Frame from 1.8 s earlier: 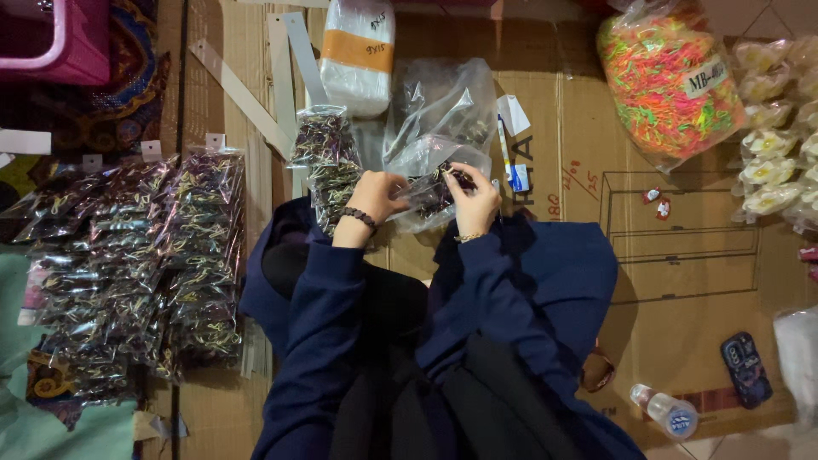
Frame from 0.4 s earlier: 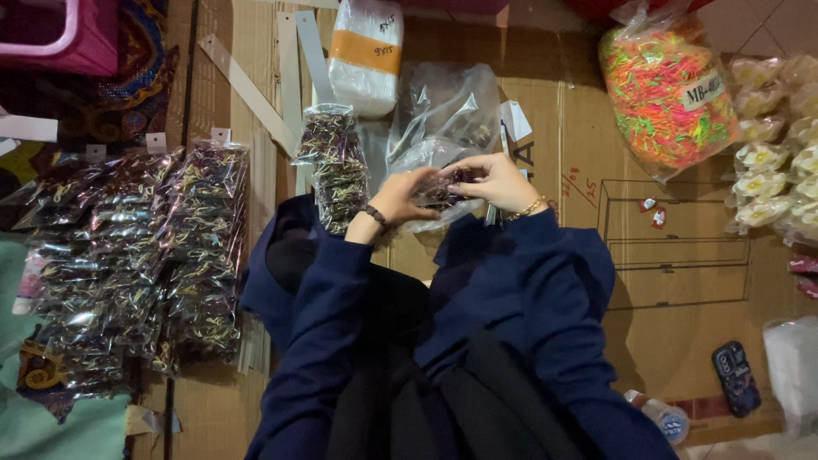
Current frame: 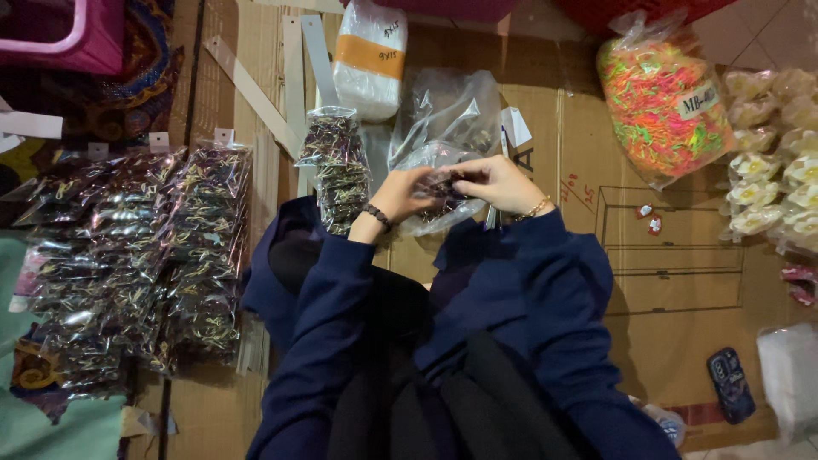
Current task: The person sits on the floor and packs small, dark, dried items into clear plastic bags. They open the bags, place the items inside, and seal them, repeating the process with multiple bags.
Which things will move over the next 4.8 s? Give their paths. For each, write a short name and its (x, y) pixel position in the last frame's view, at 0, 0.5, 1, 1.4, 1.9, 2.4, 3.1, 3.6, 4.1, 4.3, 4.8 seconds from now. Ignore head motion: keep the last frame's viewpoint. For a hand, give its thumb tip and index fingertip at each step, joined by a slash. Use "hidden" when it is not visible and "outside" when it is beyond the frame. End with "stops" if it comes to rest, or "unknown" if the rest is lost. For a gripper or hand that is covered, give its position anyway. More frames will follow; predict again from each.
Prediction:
small clear plastic bag: (435, 189) (436, 190) (437, 192) (437, 194) (436, 191) (433, 191) (429, 190) (428, 199) stops
left hand: (438, 204)/(439, 174) (450, 207)/(441, 182) (450, 214)/(443, 189) (450, 218)/(449, 186) (452, 214)/(452, 184) (454, 216)/(454, 191) (444, 213)/(443, 196) (443, 224)/(438, 210) (433, 232)/(443, 212) (435, 230)/(437, 214) (430, 213)/(426, 203)
right hand: (451, 187)/(442, 172) (454, 184)/(444, 175) (447, 190)/(444, 179) (463, 197)/(442, 186) (461, 197)/(448, 190) (453, 197)/(448, 191) (448, 153)/(450, 144) (426, 120)/(420, 110) (433, 143)/(427, 139) (447, 191)/(440, 190) (435, 220)/(434, 215)

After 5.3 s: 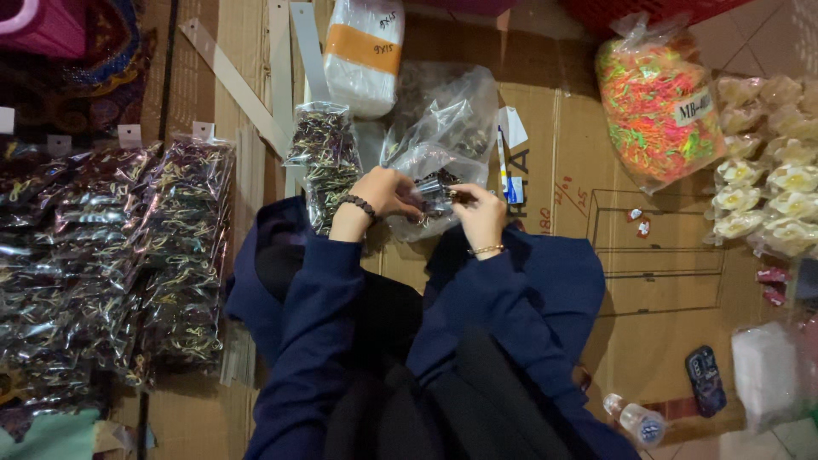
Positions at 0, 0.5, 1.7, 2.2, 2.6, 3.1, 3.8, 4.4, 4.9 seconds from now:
small clear plastic bag: (429, 194) (429, 195) (425, 199) (432, 201) (433, 202) (424, 197) (407, 173) (406, 187) (402, 190)
bunch of dark and gold small items: (456, 195) (460, 196) (435, 202) hidden hidden hidden hidden hidden hidden
bunch of dark and gold small items: hidden hidden hidden hidden hidden hidden hidden (440, 201) (467, 193)
left hand: (420, 218)/(410, 202) (422, 212)/(410, 199) (437, 223)/(439, 200) (433, 227)/(444, 197) (440, 224)/(440, 209) (438, 223)/(432, 211) (415, 195)/(407, 180) (410, 211)/(405, 188) (402, 209)/(398, 188)
right hand: (454, 207)/(450, 186) (449, 204)/(450, 184) (452, 206)/(435, 197) (458, 207)/(451, 203) (459, 200)/(449, 198) (463, 184)/(462, 171) (407, 219)/(412, 194) (428, 202)/(437, 184) (460, 202)/(465, 179)

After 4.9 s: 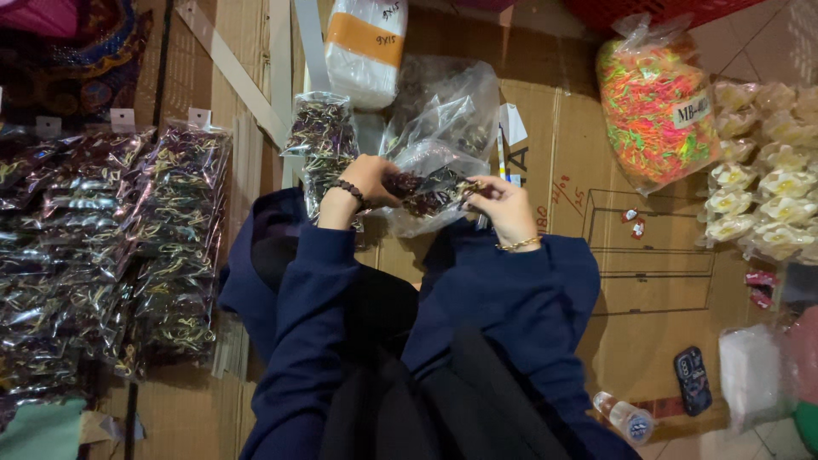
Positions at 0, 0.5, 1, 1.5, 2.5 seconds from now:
small clear plastic bag: (403, 185) (411, 192) (414, 195) (421, 193) (439, 190)
bunch of dark and gold small items: (469, 190) (465, 166) (452, 183) (433, 191) hidden
left hand: (402, 204)/(399, 184) (406, 215)/(402, 192) (405, 216)/(404, 194) (415, 216)/(413, 194) (438, 219)/(441, 200)
right hand: (462, 199)/(468, 176) (457, 173)/(466, 151) (449, 193)/(440, 170) (456, 194)/(427, 177) (462, 177)/(456, 167)

